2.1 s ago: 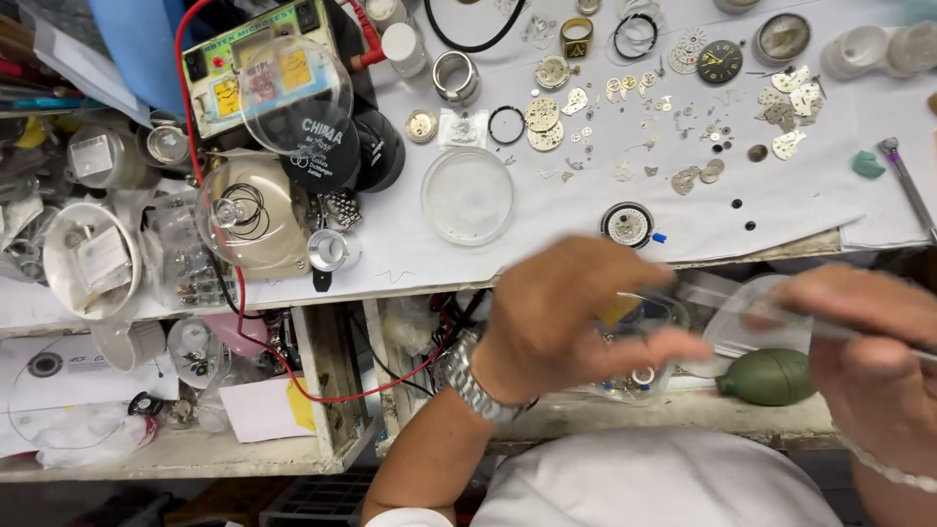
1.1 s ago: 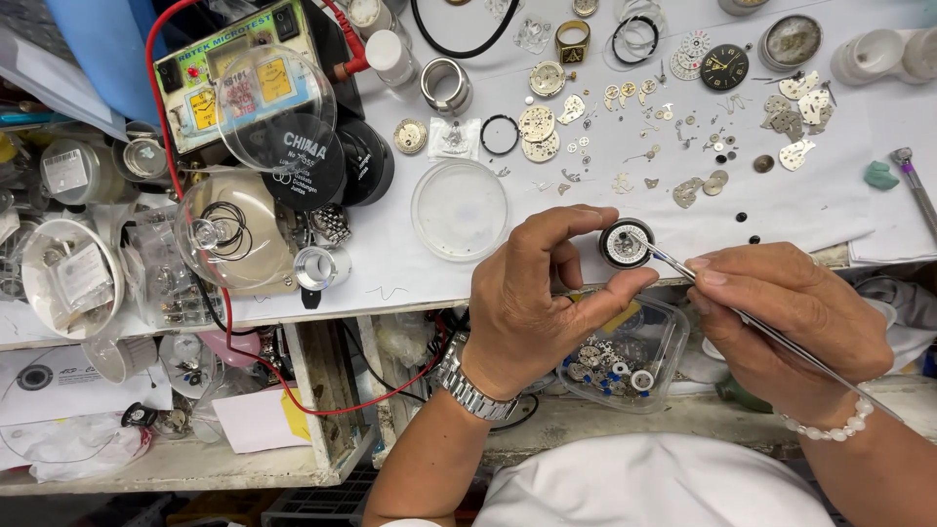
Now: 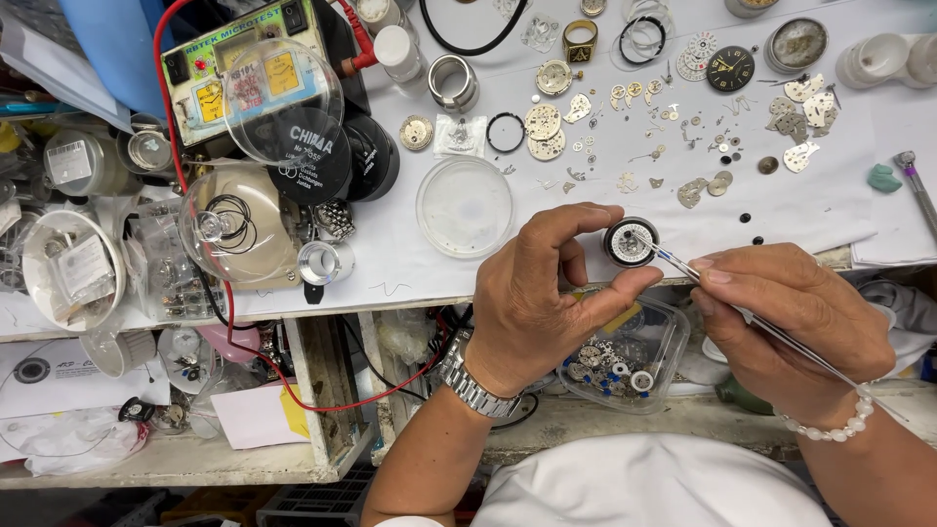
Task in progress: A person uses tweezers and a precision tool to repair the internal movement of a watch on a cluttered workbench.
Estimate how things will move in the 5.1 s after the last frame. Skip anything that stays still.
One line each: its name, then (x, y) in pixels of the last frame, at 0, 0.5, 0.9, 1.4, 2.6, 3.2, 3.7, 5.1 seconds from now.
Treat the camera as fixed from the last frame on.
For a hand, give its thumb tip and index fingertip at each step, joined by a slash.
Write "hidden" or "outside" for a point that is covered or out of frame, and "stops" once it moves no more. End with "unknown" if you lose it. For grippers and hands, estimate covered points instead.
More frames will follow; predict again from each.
watch movement in round black holder: (631, 243) (631, 243) (630, 242) (630, 243) (645, 247) (651, 256) (632, 255) (626, 254)
steel tweezers: (772, 331) (774, 332) (770, 330) (770, 331) hidden outside (916, 174) hidden
precision screwdriver with purple band: (919, 196) (919, 196) (919, 196) (919, 196) (919, 196) (919, 196) hidden (672, 229)
left hand: (653, 267)/(599, 217) (653, 266)/(602, 218) (652, 267)/(601, 219) (653, 267)/(599, 219) (660, 272)/(611, 224) (664, 268)/(631, 221) (658, 273)/(628, 243) (655, 266)/(625, 231)
right hand: (701, 285)/(712, 279) (702, 280)/(710, 276) (702, 284)/(713, 277) (701, 286)/(713, 277) outside outside unknown

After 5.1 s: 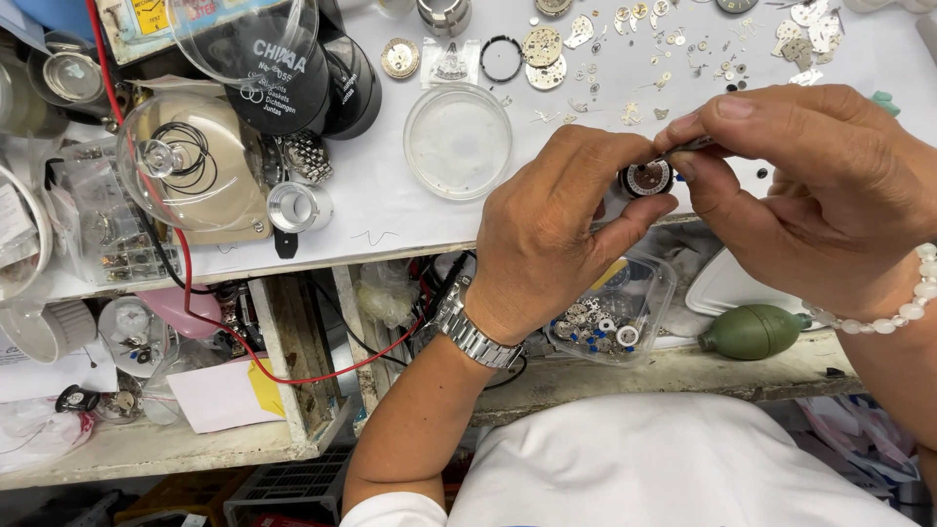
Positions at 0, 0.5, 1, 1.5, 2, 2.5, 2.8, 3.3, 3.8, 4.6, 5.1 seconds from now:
right hand: (685, 143)/(731, 121) (683, 146)/(727, 128) (681, 153)/(722, 134) (680, 156)/(729, 138) (688, 159)/(727, 141) (683, 154)/(733, 137) (685, 156)/(734, 141) (675, 158)/(732, 140) (678, 153)/(737, 131) (682, 154)/(739, 135) (672, 157)/(735, 129)

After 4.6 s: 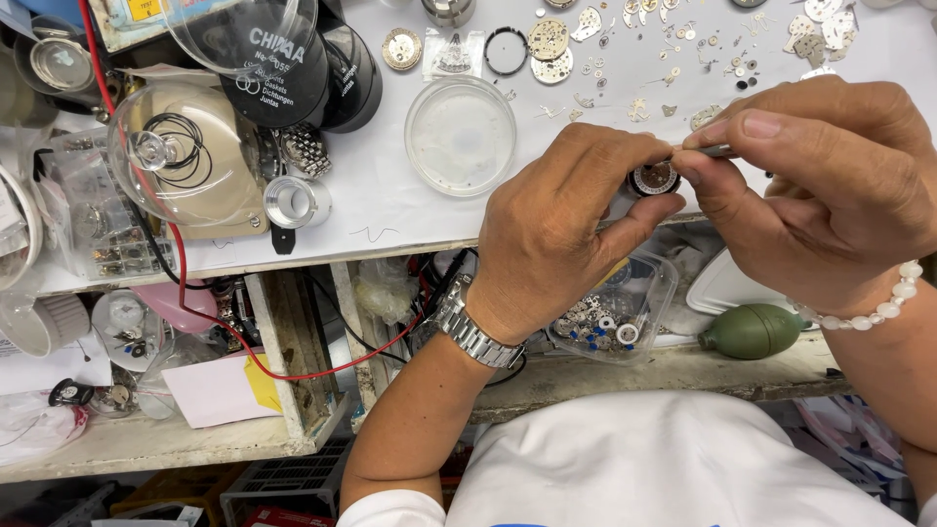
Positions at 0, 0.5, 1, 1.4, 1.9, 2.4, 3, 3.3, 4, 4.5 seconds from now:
right hand: (691, 152)/(754, 133) (681, 154)/(749, 127) (702, 153)/(741, 131) (698, 151)/(746, 130) (723, 142)/(787, 108) (716, 138)/(774, 103) (715, 137)/(765, 105) (715, 138)/(764, 104) (701, 149)/(748, 122) (704, 142)/(747, 113)

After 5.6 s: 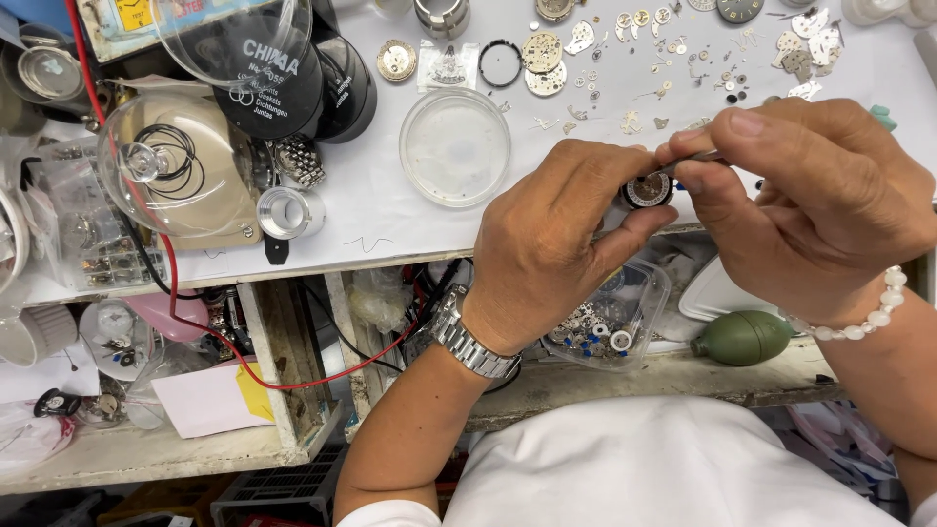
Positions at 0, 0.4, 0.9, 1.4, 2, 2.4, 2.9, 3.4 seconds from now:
precision screwdriver with purple band: (700, 158) (765, 176) (720, 173) (713, 177) (710, 181) (705, 181) (692, 186) (682, 185)
right hand: (695, 161)/(736, 127) (756, 179)/(873, 119) (721, 184)/(790, 121) (718, 189)/(777, 124) (715, 194)/(764, 132) (709, 190)/(755, 130) (680, 190)/(732, 161) (697, 181)/(721, 160)

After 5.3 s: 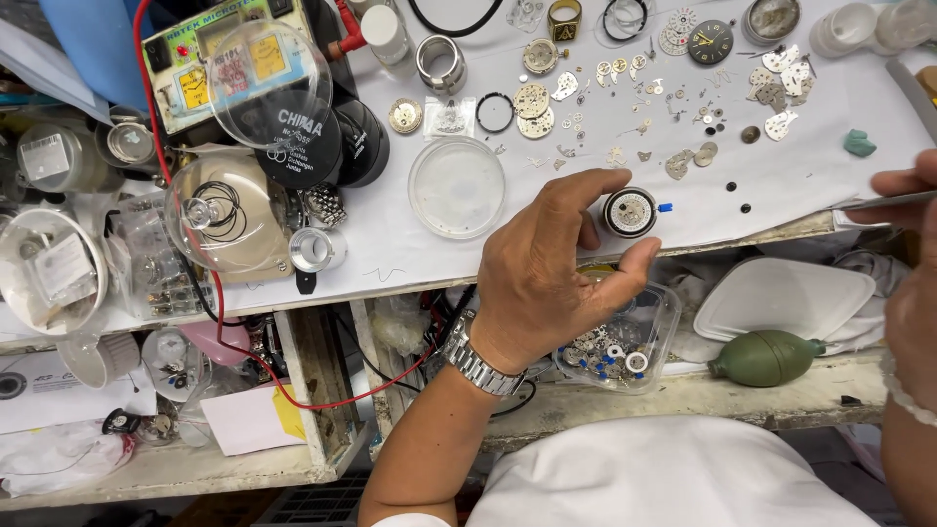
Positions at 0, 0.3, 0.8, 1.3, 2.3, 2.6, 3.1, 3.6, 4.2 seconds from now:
precision screwdriver with purple band: hidden (768, 219) (701, 214) (697, 214) (688, 212) (732, 210) (733, 199) (704, 196) (689, 200)
left hand: (646, 232)/(615, 183) (659, 230)/(611, 180) (649, 230)/(608, 179) (649, 229)/(611, 181) (650, 228)/(606, 179) (653, 233)/(602, 166) (644, 225)/(597, 169) stops

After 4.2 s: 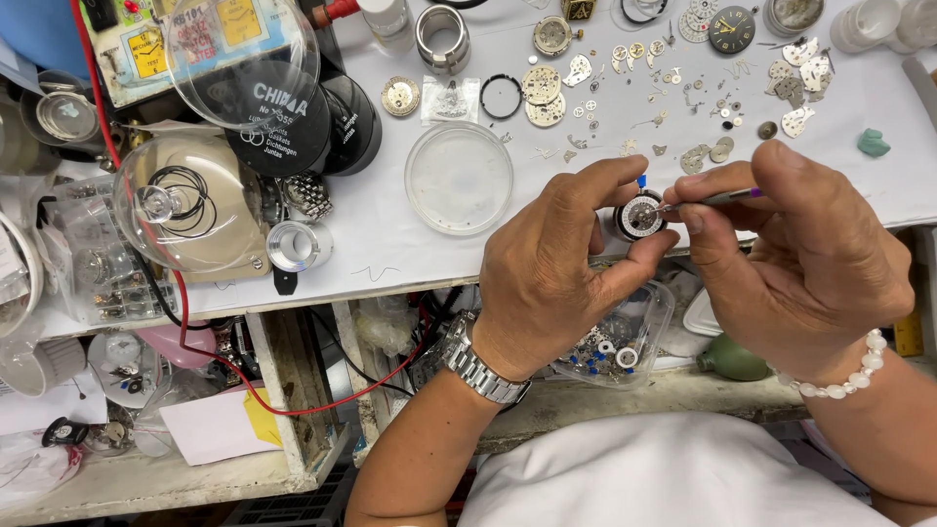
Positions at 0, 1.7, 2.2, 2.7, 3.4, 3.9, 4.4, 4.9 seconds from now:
watch movement in round black holder: (641, 217) (657, 219) (648, 200) (653, 196) (659, 196) (658, 199) (660, 203) (654, 195)
steel tweezers: (924, 97) (924, 97) (924, 97) (905, 159) (875, 162) (835, 133) (803, 138) (876, 173)
precision screwdriver with purple band: (717, 199) (928, 164) (903, 146) stops
left hand: (662, 226)/(629, 169) (679, 238)/(636, 166) (660, 222)/(625, 150) (664, 218)/(631, 151) (680, 217)/(637, 154) (672, 209)/(637, 197) (676, 212)/(638, 201) (667, 211)/(641, 195)
right hand: (704, 203)/(773, 157) (935, 165)/outside unknown

